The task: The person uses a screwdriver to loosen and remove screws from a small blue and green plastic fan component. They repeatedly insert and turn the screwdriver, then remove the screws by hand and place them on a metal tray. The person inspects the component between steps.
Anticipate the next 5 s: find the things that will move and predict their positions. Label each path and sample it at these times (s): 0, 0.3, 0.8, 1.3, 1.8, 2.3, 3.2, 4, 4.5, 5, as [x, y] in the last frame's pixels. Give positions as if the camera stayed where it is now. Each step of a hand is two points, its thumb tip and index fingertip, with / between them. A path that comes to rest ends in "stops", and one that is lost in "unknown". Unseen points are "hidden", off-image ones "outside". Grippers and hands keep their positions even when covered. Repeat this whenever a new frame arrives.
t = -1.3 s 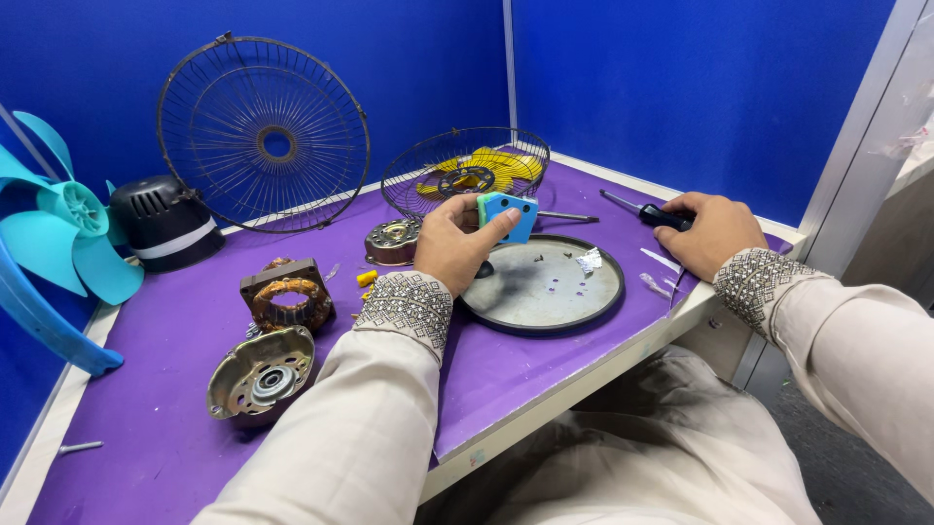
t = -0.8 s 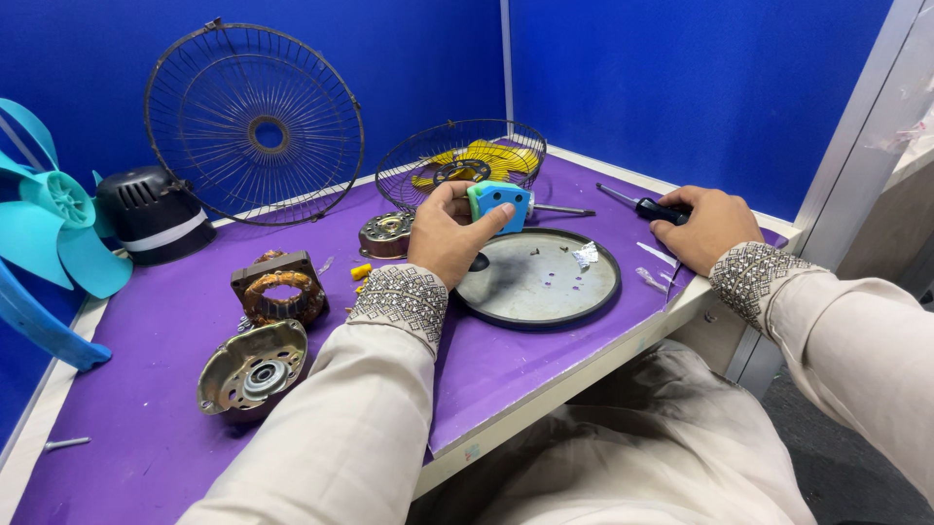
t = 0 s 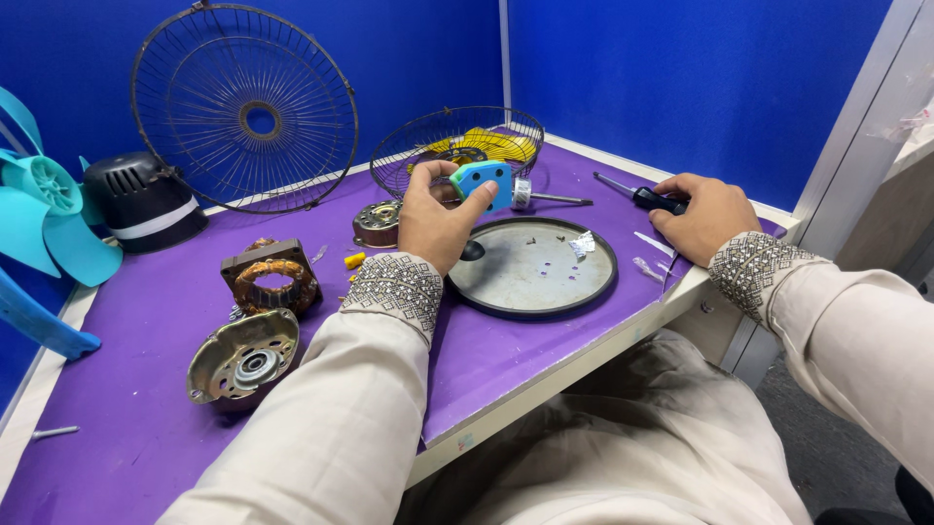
blue and green plastic fan component: [483, 185] [471, 180] [461, 179] [453, 174] [438, 175] [439, 180] [434, 186] [442, 187] stops
black-handled screwdriver: [645, 197] [644, 197] [643, 196] [643, 196] [641, 199] [638, 199] [640, 202] [640, 202] [638, 201] [640, 145]
left hand: [491, 188]/[457, 171] [472, 176]/[447, 160] [457, 170]/[444, 156] [442, 165]/[440, 156] [409, 170]/[422, 157] [409, 154]/[435, 172] [431, 155]/[438, 180] [438, 156]/[446, 177] [440, 156]/[448, 177] [448, 164]/[453, 170]
right hand: [654, 216]/[659, 191] [653, 217]/[660, 192] [650, 218]/[658, 194] [650, 215]/[656, 191] [650, 215]/[660, 190] [649, 217]/[656, 195] [650, 219]/[657, 195] [649, 219]/[656, 197] [648, 219]/[656, 197] [666, 156]/[664, 150]

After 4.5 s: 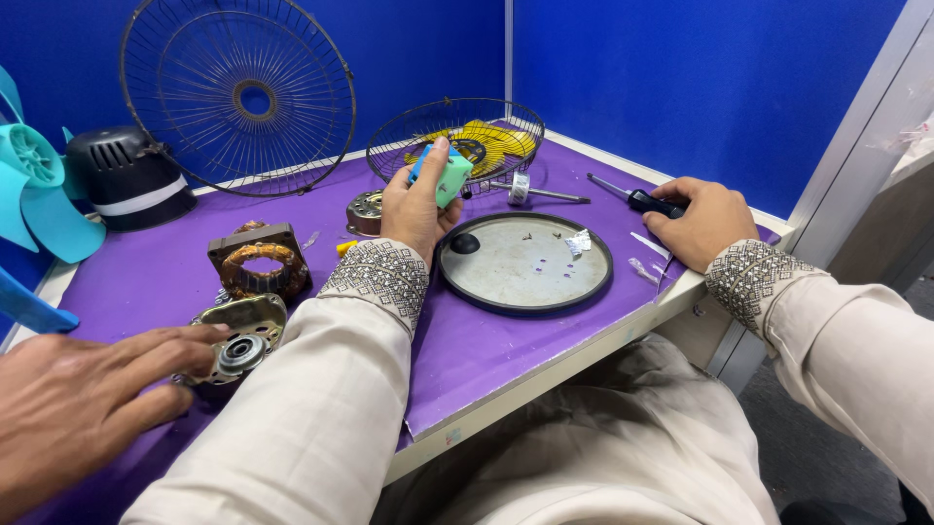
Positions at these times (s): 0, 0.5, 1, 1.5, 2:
blue and green plastic fan component: [442, 172] [444, 171] [445, 176] [439, 185] [440, 195]
black-handled screwdriver: [639, 200] [646, 142] [612, 176] [608, 196] [609, 193]
left hand: [441, 141]/[448, 164] [450, 149]/[454, 157] [428, 134]/[456, 166] [460, 192]/[441, 167] [458, 207]/[441, 182]
right hand: [648, 219]/[657, 197] [672, 155]/[670, 149] [623, 190]/[633, 170] [617, 217]/[632, 189] [615, 213]/[633, 186]

